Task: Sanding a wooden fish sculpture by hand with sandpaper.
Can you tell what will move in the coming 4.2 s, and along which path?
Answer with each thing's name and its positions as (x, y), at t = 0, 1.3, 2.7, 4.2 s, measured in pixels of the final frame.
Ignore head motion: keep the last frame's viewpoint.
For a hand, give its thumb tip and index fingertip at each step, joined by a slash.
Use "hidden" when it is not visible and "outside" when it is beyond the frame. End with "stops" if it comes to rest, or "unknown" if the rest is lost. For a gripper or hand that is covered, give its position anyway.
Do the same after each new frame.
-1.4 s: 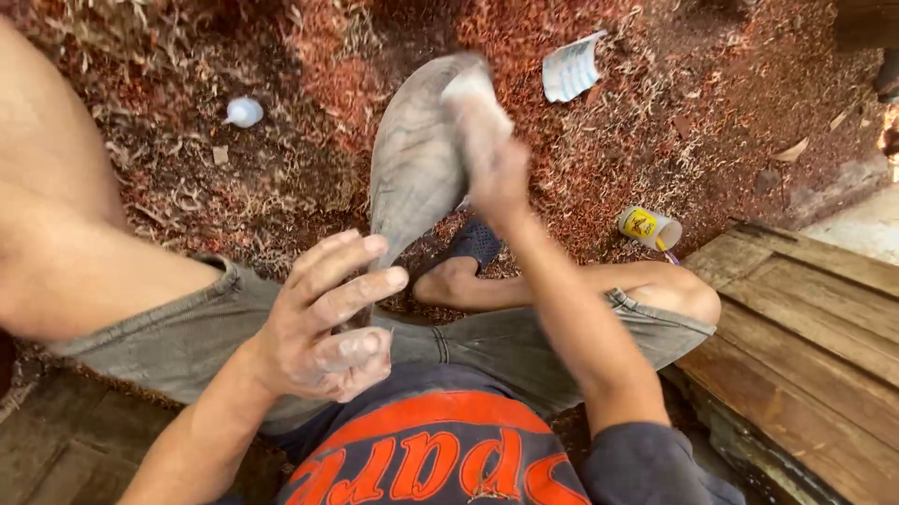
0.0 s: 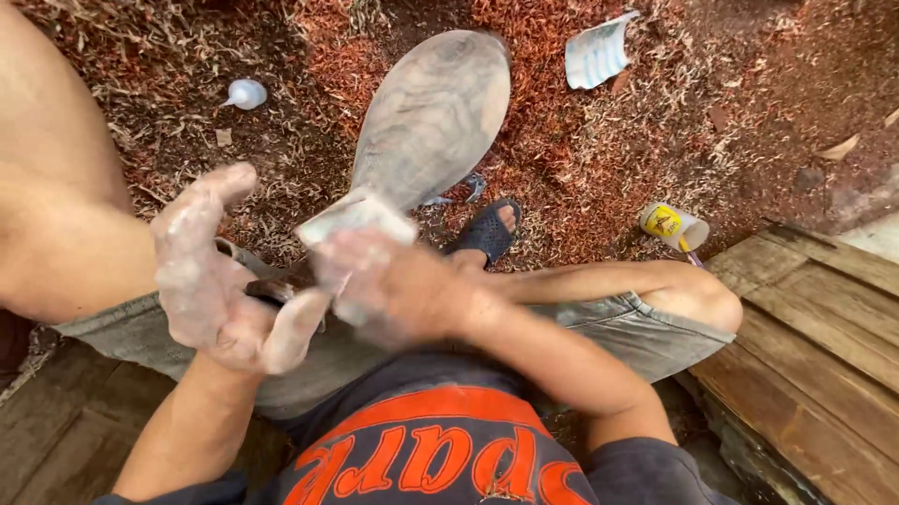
vase-shaped wooden sculpture: (400, 154) (375, 210) (423, 135) (408, 151)
folded pale sandpaper sheet: (357, 224) (449, 139) (355, 148) (418, 82)
left hand: (318, 285)/(226, 199) (304, 321)/(295, 319) (257, 267)/(262, 266) (275, 160)/(236, 95)
right hand: (369, 286)/(358, 244) (440, 151)/(427, 113) (341, 214)/(311, 182) (432, 58)/(426, 34)

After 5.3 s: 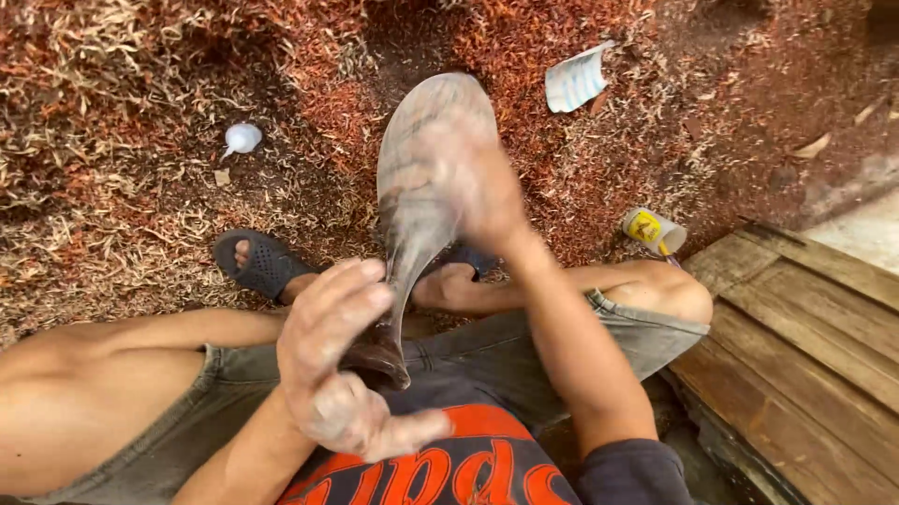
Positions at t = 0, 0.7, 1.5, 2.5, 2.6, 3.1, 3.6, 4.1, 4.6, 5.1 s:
vase-shaped wooden sculpture: (421, 203) (400, 186) (380, 240) (398, 233) (385, 245) (375, 235) (385, 228) (365, 246) (373, 216) (378, 183)
folded pale sandpaper sheet: (442, 154) (421, 118) (405, 195) (327, 324) (403, 217) (370, 255) (331, 299) (417, 203) (330, 281) (325, 248)
left hand: (448, 416)/(381, 370) (337, 234)/(306, 191) (360, 325)/(321, 271) (276, 347)/(305, 349) (292, 354)/(316, 352) (241, 330)/(290, 349) (243, 363)/(281, 341) (265, 351)/(306, 344) (215, 323)/(270, 325) (250, 370)/(279, 334)
right hand: (444, 179)/(423, 146) (425, 102)/(401, 86) (419, 178)/(395, 146) (327, 320)/(289, 297) (378, 235)/(368, 210) (379, 205)/(361, 175) (303, 339)/(263, 317) (343, 253)/(325, 219) (344, 261)/(328, 227) (326, 248)/(301, 217)

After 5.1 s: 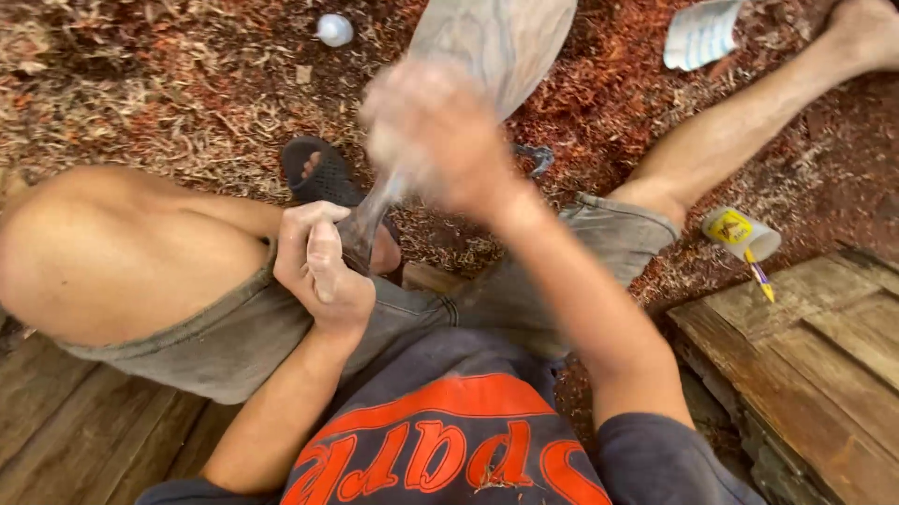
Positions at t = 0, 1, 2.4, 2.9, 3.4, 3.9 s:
vase-shaped wooden sculpture: (478, 63) (487, 86) (439, 125) (500, 71) (458, 85) (485, 69)
folded pale sandpaper sheet: (400, 140) (434, 178) (461, 103) (428, 130) (434, 111) (421, 161)
left hand: (310, 232)/(338, 218) (387, 263)/(362, 206) (334, 235)/(391, 213) (384, 217)/(383, 221) (322, 170)/(336, 197) (344, 202)/(359, 210)
right hand: (402, 139)/(384, 102) (429, 172)/(415, 150) (432, 131)/(420, 98) (438, 144)/(438, 92) (427, 121)/(428, 71) (496, 98)/(486, 54)

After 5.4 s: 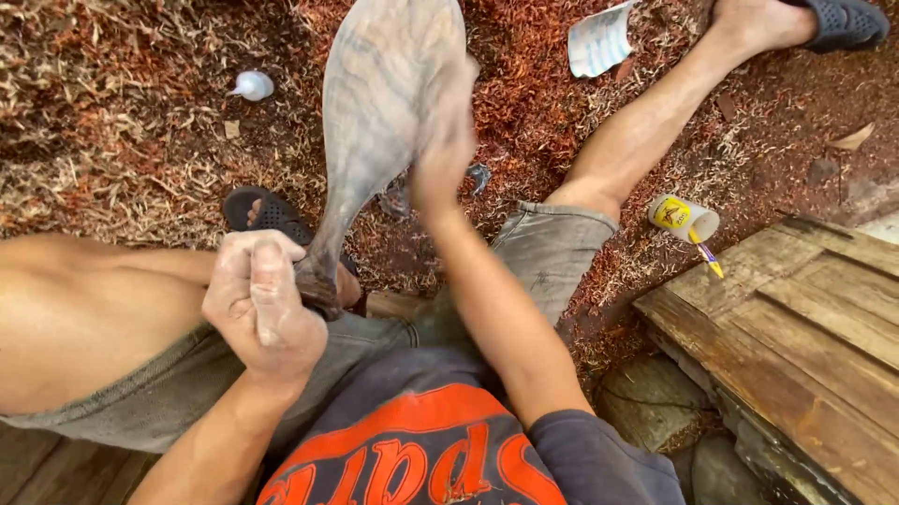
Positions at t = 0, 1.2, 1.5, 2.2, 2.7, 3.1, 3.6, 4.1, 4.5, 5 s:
vase-shaped wooden sculpture: (372, 133) (369, 129) (376, 120) (369, 121) (375, 100) (363, 116) (358, 130) (376, 129) (366, 128) (376, 130)
folded pale sandpaper sheet: hidden (382, 177) (381, 168) (337, 199) (364, 115) (341, 159) (346, 217) (416, 142) (366, 181) (360, 217)
left hand: (266, 249)/(295, 258) (342, 287)/(329, 282) (381, 319)/(338, 289) (299, 257)/(280, 252) (231, 230)/(272, 241) (240, 248)/(257, 220) (181, 237)/(245, 216) (262, 269)/(306, 227) (286, 281)/(310, 230) (322, 318)/(279, 219)
right hand: (442, 105)/(465, 63) (398, 254)/(357, 241) (406, 228)/(352, 219) (391, 270)/(322, 219) (396, 187)/(348, 123) (386, 253)/(312, 241) (362, 198)/(354, 176) (372, 198)/(414, 144) (401, 283)/(353, 255) (417, 277)/(338, 261)

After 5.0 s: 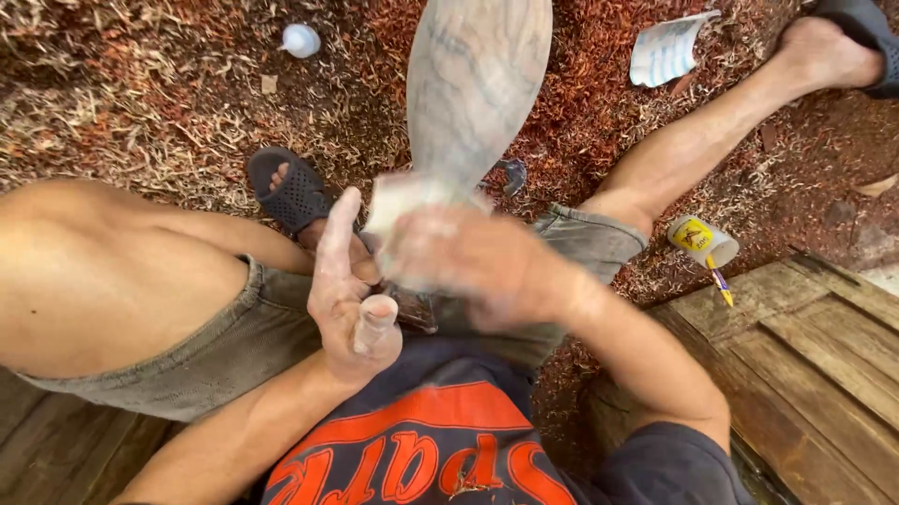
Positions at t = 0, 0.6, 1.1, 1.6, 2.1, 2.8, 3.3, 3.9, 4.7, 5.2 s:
vase-shaped wooden sculpture: (461, 126) (449, 113) (427, 95) (432, 118) (459, 120) (432, 120) (475, 101) (467, 121) (594, 90) (626, 113)
folded pale sandpaper sheet: (419, 210) (422, 151) (458, 106) (454, 91) (410, 163) (518, 51) (422, 147) (532, 42) (623, 127) (621, 138)
left hand: (380, 310)/(338, 200) (279, 247)/(293, 171) (208, 205)/(292, 187) (237, 241)/(292, 167) (311, 258)/(321, 184) (261, 250)/(288, 186) (316, 246)/(333, 167) (374, 259)/(361, 172) (671, 236)/(712, 174) (605, 203)/(645, 139)
right hand: (461, 278)/(394, 253) (439, 278)/(393, 235) (373, 194)/(405, 119) (473, 169)/(450, 108) (469, 232)/(395, 188) (478, 161)/(477, 96) (464, 187)/(457, 135) (499, 161)/(490, 88) (603, 203)/(661, 180) (620, 232)/(718, 182)

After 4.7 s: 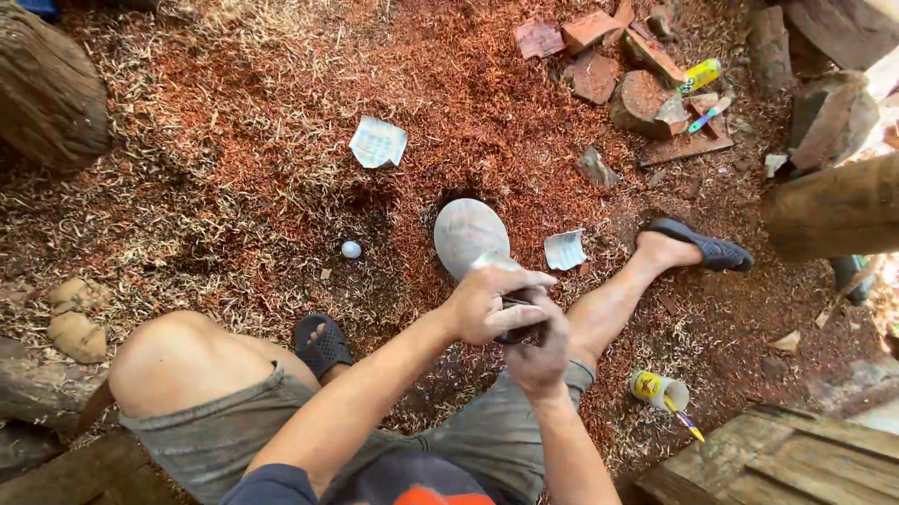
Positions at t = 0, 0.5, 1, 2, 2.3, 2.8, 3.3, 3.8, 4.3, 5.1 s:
vase-shaped wooden sculpture: (480, 255) (487, 257) (488, 259) (488, 272) (486, 276) (480, 272) (477, 271) (491, 289) (456, 290) (462, 314)
folded pale sandpaper sheet: (492, 267) (509, 281) (486, 263) (542, 318) (540, 322) (534, 316) (507, 295) (511, 325) (494, 352) (469, 297)
left hand: (538, 321)/(553, 285) (512, 322)/(526, 281) (510, 311)/(529, 282) (539, 360)/(563, 317) (528, 343)/(539, 312) (526, 329)/(546, 309) (524, 354)/(517, 321) (514, 398)/(523, 349) (502, 409)/(490, 342) (475, 394)/(487, 340)
right hand: (511, 322)/(534, 297) (509, 325)/(547, 283) (566, 307)/(605, 281) (560, 337)/(606, 312) (577, 322)/(610, 311) (578, 333)/(608, 320) (557, 349)/(587, 323) (595, 394)/(616, 377) (502, 416)/(570, 404) outside/(554, 466)

